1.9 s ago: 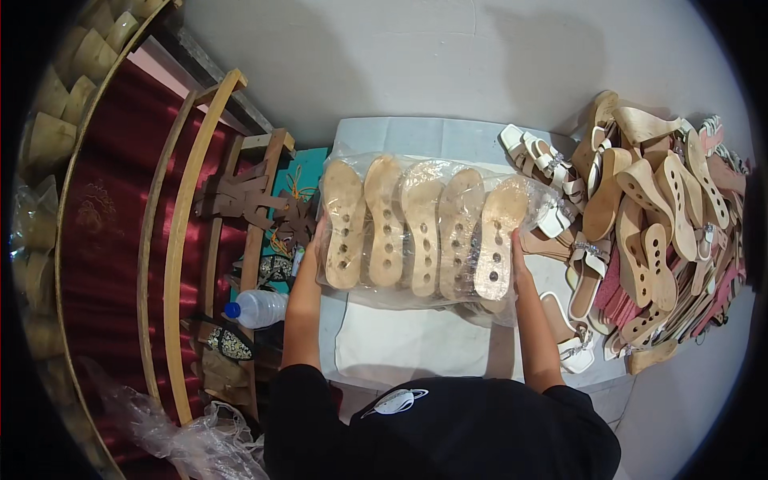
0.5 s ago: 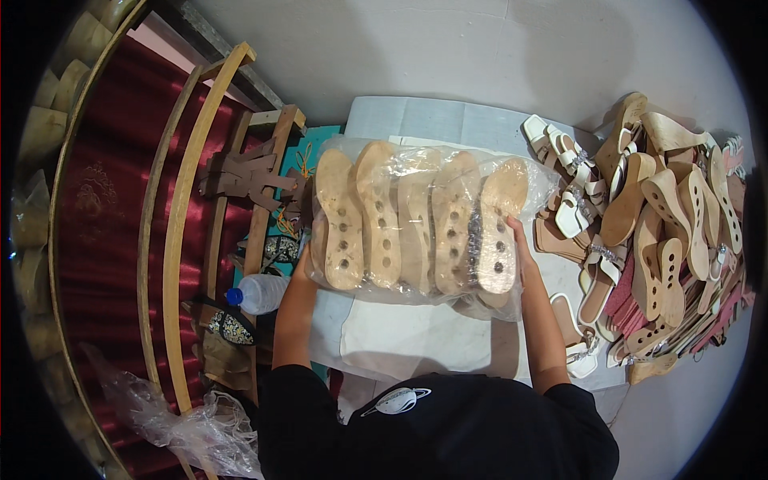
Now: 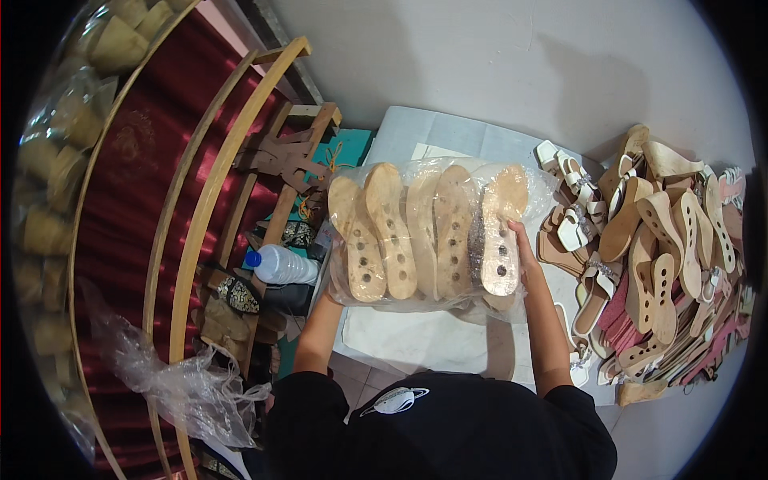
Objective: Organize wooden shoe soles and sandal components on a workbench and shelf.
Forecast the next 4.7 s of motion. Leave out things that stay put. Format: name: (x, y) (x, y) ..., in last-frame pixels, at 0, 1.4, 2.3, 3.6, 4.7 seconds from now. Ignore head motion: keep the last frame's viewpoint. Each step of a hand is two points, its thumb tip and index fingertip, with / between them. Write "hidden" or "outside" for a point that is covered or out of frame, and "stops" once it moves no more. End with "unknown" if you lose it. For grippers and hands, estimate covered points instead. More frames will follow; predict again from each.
clear plastic bag of wooden soles: (428, 235) (362, 448) outside hidden hidden
left hand: (348, 227)/(372, 223) outside/(320, 475) outside unknown
right hand: (510, 220)/(489, 221) (417, 374)/(391, 360) (295, 460)/(285, 445) unknown

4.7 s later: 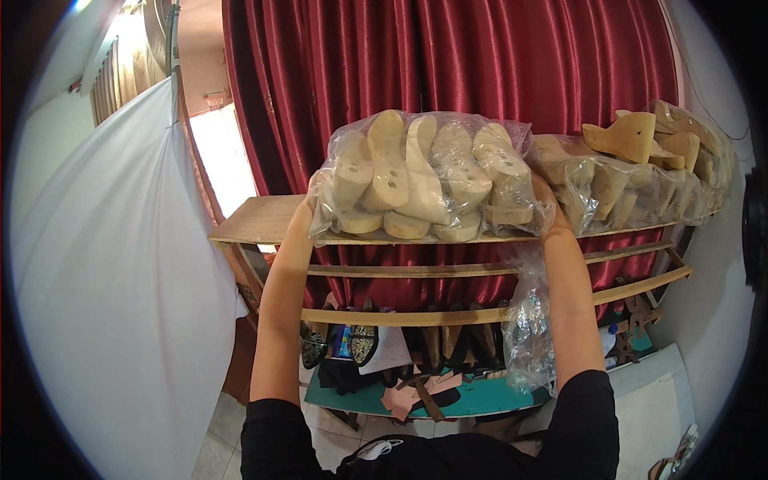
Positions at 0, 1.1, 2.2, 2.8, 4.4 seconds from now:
clear plastic bag of wooden soles: (425, 176) (417, 184) (395, 192) (418, 185) (408, 189)
left hand: (344, 168)/(354, 172) (339, 211)/(326, 185) (323, 203)/(307, 189) (356, 195)/(336, 172) (354, 193)/(329, 167)
right hand: (511, 166)/(502, 149) (507, 158)/(524, 134) (357, 210)/(351, 183) (364, 191)/(362, 183) (356, 227)/(360, 202)

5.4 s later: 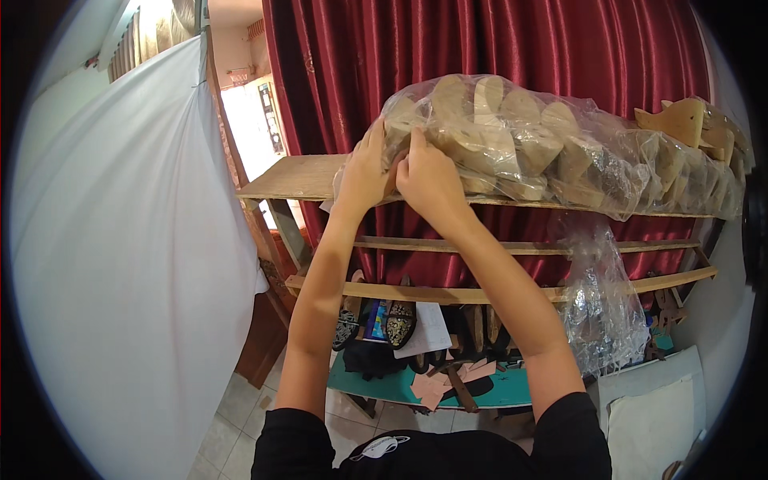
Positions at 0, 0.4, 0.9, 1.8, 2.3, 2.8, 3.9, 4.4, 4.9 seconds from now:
clear plastic bag of wooden soles: (498, 142) (486, 144) (503, 147) (520, 145) (503, 143) (489, 145) (480, 146) stops
left hand: (406, 153)/(390, 115) (410, 155)/(400, 125) (561, 198)/(564, 176) (620, 204)/(625, 186) (511, 179)/(476, 160) (493, 176)/(487, 159) (469, 176)/(453, 149) (457, 149)/(435, 123) (444, 151)/(425, 123)
right hand: (407, 160)/(416, 133) (479, 206)/(473, 185) (650, 202)/(652, 187) (580, 184)/(577, 158) (554, 162)/(545, 140) (541, 148)/(522, 133) (519, 133)/(511, 106) (504, 127)/(495, 113) (499, 136)/(488, 121)

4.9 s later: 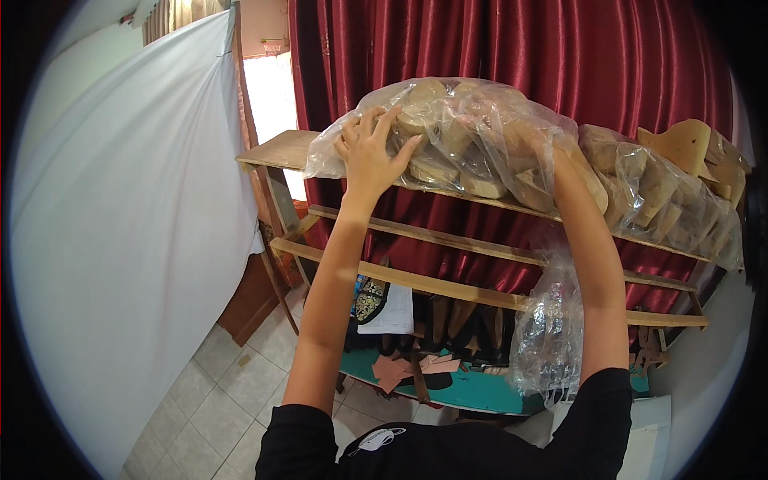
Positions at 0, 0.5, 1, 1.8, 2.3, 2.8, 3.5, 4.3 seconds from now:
clear plastic bag of wooden soles: (446, 139) (446, 138) (446, 140) (448, 138) (453, 143) (455, 143) (454, 142) (470, 146)
left hand: (413, 140)/(398, 112) (494, 142)/(496, 132) (546, 155)/(548, 151) (414, 131)/(404, 114) (454, 150)/(440, 116) (470, 165)/(462, 126) (485, 178)/(470, 130) (553, 215)/(552, 169)
right hand: (468, 132)/(462, 116) (469, 127)/(459, 109) (483, 152)/(472, 129) (461, 138)/(452, 107) (470, 144)/(463, 105) (491, 148)/(494, 110) (498, 169)/(493, 135) (570, 217)/(582, 177)

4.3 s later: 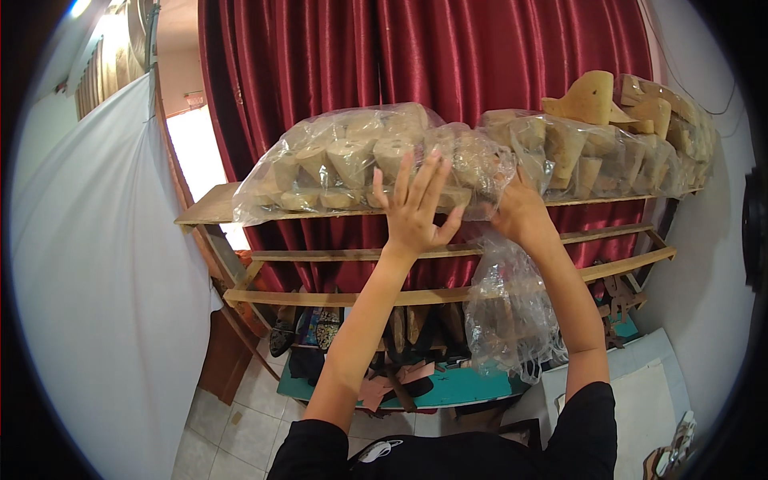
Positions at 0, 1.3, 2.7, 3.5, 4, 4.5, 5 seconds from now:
left hand: (460, 205)/(446, 164) (435, 186)/(415, 147) (418, 183)/(407, 147) (432, 207)/(429, 177) (364, 221)/(345, 178) (279, 209)/(266, 181) (252, 209)/(252, 206)
right hand: (485, 202)/(486, 162) (461, 168)/(474, 131) (444, 169)/(447, 138) (502, 202)/(495, 179) (426, 233)/(423, 160) (490, 198)/(470, 165) (514, 206)/(511, 199)

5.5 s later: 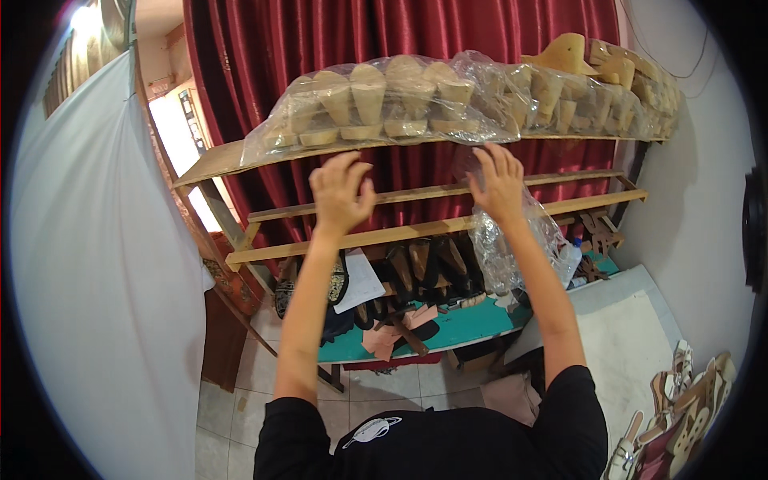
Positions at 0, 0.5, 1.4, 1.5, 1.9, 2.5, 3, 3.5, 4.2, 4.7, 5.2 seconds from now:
empty clear plastic bag: (514, 238) (514, 220) (586, 247) (606, 251) (673, 285) (711, 312) (674, 295) (633, 339) (663, 299) (641, 325) (648, 325)
left hand: (367, 184)/(366, 165) (511, 286)/(500, 241) (566, 284)/(576, 270) (569, 282)/(578, 270) (665, 283)/(665, 266) (711, 322)/(722, 282) (651, 359)/(683, 327) (580, 368)/(615, 352) (629, 261)/(634, 254) (619, 285)/(622, 285) (602, 305)/(622, 293)
right hand: (473, 175)/(478, 151) (522, 248)/(532, 232) (620, 270)/(626, 260) (646, 278)/(650, 270) (697, 332)/(704, 322) (705, 347)/(717, 352) (631, 371)/(644, 366) (600, 394)/(625, 367) (690, 360)/(696, 347) (658, 380)/(660, 372) (664, 381)/(673, 375)

